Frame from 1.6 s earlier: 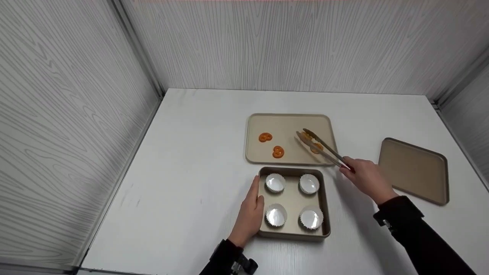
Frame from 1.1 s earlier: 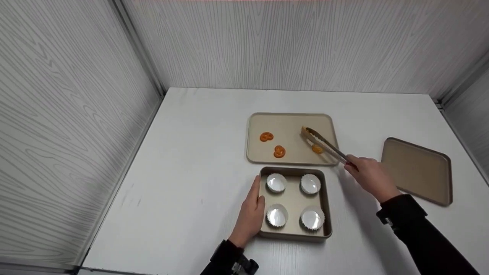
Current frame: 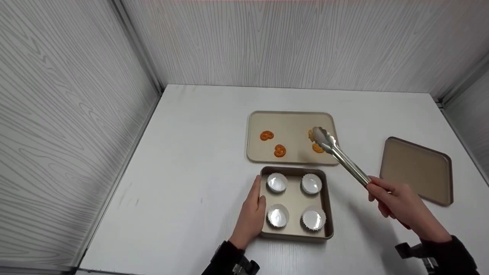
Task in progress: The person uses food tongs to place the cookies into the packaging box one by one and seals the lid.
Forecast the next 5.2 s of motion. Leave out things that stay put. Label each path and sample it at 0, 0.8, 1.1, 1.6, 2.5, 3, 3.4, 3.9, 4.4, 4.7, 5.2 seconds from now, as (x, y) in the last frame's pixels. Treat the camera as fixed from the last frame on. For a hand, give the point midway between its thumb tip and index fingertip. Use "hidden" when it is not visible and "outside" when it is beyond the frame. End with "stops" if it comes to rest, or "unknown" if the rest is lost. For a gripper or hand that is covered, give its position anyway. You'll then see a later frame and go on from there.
metal tongs with red handle: (348, 164) (354, 197) (350, 197) (347, 197) (344, 196) (338, 198) (337, 197) (335, 196) stops
yellow flower-shaped cookie: (312, 134) (306, 176) (307, 178) hidden hidden hidden hidden (294, 185) (293, 185) (290, 181) (287, 184)
foil baking cup: (311, 184) (311, 184) (311, 184) (311, 184) (311, 184) (305, 184) (296, 184) (296, 185) (296, 184) (292, 182) (289, 184)
right hand: (361, 186) (380, 215) (379, 214) (374, 212) (370, 211) (363, 210) (360, 209) stops

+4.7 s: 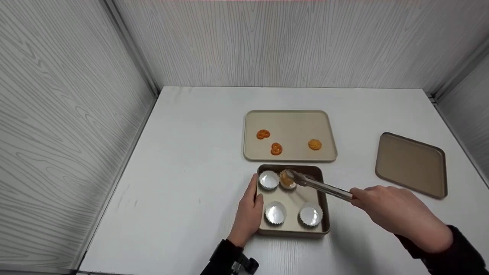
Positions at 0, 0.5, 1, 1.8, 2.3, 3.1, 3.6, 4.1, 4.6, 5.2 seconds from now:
metal tongs with red handle: (329, 189) (327, 192) (329, 189) (334, 172) (348, 157) (342, 163) (339, 163) (342, 165) (335, 167) (305, 196)
round golden cookie: (315, 144) (315, 144) (315, 144) (315, 144) (315, 144) (315, 144) (315, 143) (316, 144) (306, 140) (269, 172)
right hand: (353, 201) (353, 203) (354, 201) (359, 191) (365, 174) (353, 177) (352, 182) (354, 182) (349, 187) (326, 210)

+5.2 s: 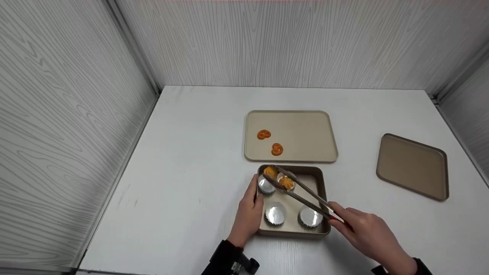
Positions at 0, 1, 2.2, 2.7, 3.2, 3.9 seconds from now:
metal tongs with red handle: (306, 197) (301, 203) (298, 200) (313, 194) (323, 178) (302, 158)
round golden cookie: (270, 173) (267, 182) stops
right hand: (326, 211) (321, 215) (319, 215) (333, 210) (338, 193) (320, 173)

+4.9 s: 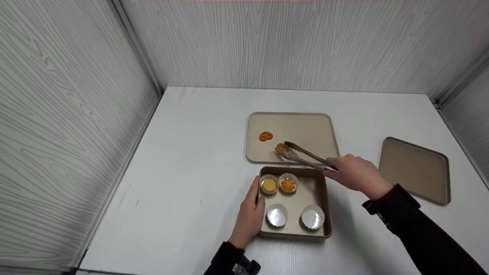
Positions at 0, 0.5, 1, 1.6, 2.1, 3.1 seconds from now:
metal tongs with red handle: (309, 158) (314, 157) (307, 157) (308, 157) (314, 156) (333, 180)
brown pretzel-shaped cookie: (282, 148) (287, 145) (288, 145) (289, 145) (292, 141) (298, 164)
right hand: (326, 171) (331, 169) (323, 169) (326, 171) (334, 173) (358, 198)

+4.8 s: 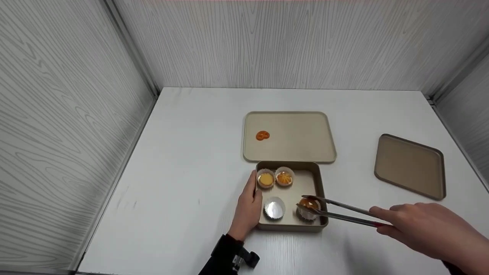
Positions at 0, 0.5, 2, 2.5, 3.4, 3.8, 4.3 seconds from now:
metal tongs with red handle: (345, 212) (341, 207) (341, 212) (339, 199) (329, 151) (313, 150) (299, 147)
right hand: (374, 223) (368, 218) (364, 221) (359, 208) (348, 166) (332, 161) (316, 156)

